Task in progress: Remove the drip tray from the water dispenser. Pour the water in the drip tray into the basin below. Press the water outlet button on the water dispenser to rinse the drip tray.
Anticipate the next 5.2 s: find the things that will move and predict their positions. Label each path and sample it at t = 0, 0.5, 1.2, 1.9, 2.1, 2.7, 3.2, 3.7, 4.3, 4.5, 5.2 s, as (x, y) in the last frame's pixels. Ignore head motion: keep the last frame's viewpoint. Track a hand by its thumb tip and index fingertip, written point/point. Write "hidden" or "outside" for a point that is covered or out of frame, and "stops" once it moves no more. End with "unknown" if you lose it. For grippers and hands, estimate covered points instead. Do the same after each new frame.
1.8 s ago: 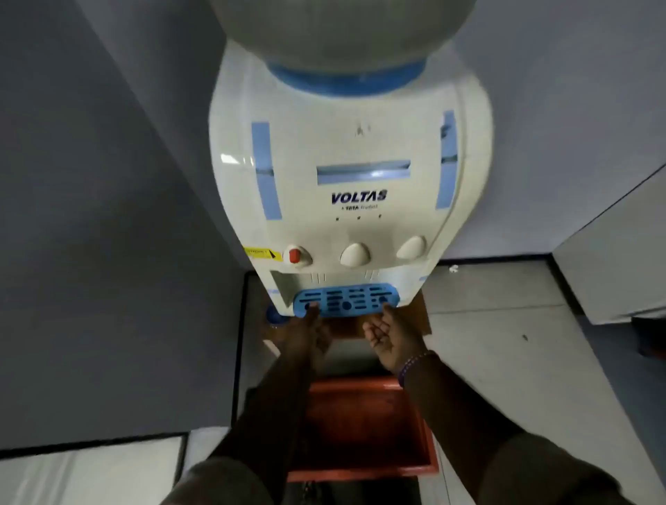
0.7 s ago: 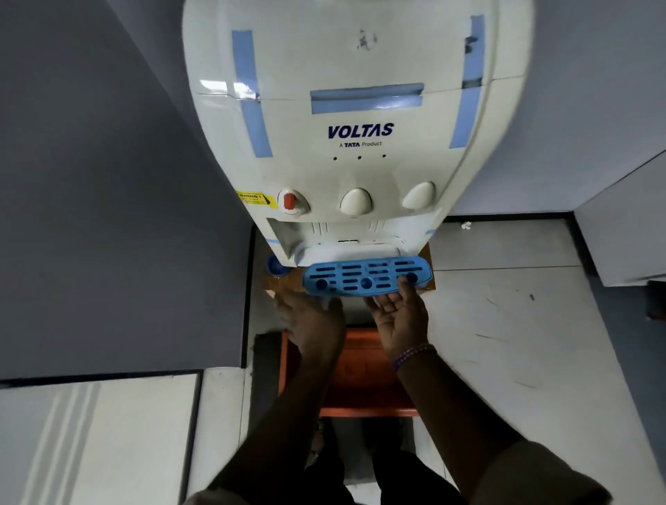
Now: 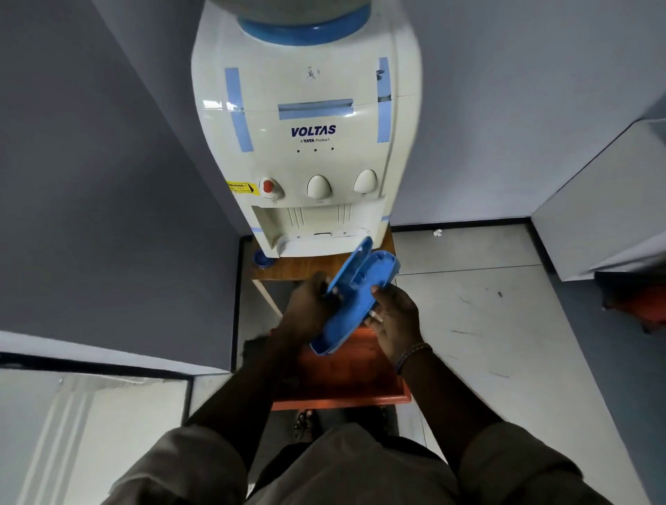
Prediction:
blue drip tray with slotted lid: (355, 299) (324, 307) (321, 303) (332, 288) (329, 277) (326, 262) (323, 261) (319, 266) (336, 284) (349, 294) (320, 302)
left hand: (337, 293)/(330, 296) (311, 321)/(306, 307) (306, 317)/(304, 307) (317, 271)/(318, 272) (316, 258)/(313, 271) (319, 171)/(314, 206) (317, 171)/(308, 197) (299, 247)/(303, 258) (323, 289)/(321, 282) (331, 302)/(331, 293) (305, 314)/(301, 297)
right hand: (371, 291)/(370, 285) (329, 332)/(338, 298) (325, 324)/(339, 291) (363, 250)/(331, 258) (351, 238)/(325, 250) (343, 225)/(316, 228) (338, 222)/(312, 227) (338, 230)/(308, 236) (354, 251)/(335, 257) (364, 262)/(349, 267) (335, 331)/(334, 293)

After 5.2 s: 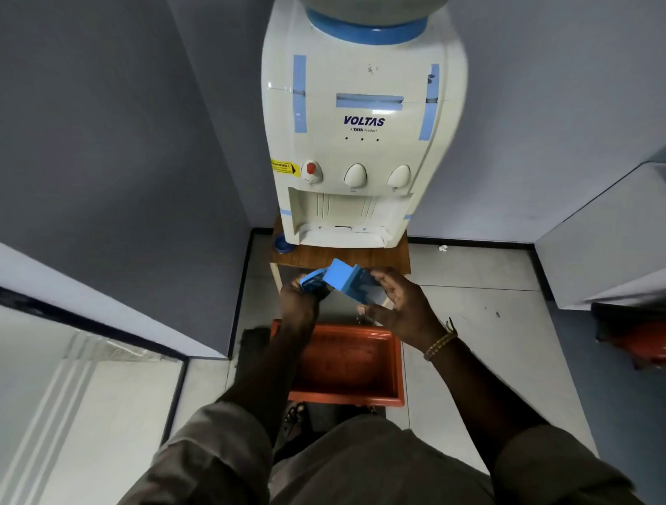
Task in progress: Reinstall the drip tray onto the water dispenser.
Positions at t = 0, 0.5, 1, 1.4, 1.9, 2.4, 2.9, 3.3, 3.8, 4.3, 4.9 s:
blue drip tray with slotted lid: (346, 281) (339, 290) (366, 287) (378, 280) (381, 270) (370, 242) (346, 234) stops
left hand: (326, 294)/(325, 277) (317, 295)/(314, 282) (340, 283)/(344, 281) (349, 291)/(355, 275) (373, 292)/(371, 266) (354, 242)/(317, 248) (330, 228)/(325, 236) stops
right hand: (359, 307)/(364, 271) (350, 314)/(354, 276) (375, 293)/(386, 276) (385, 282)/(389, 276) (403, 271)/(390, 271) (381, 244)/(383, 243) (359, 238)/(358, 238) (357, 238)/(357, 239) stops

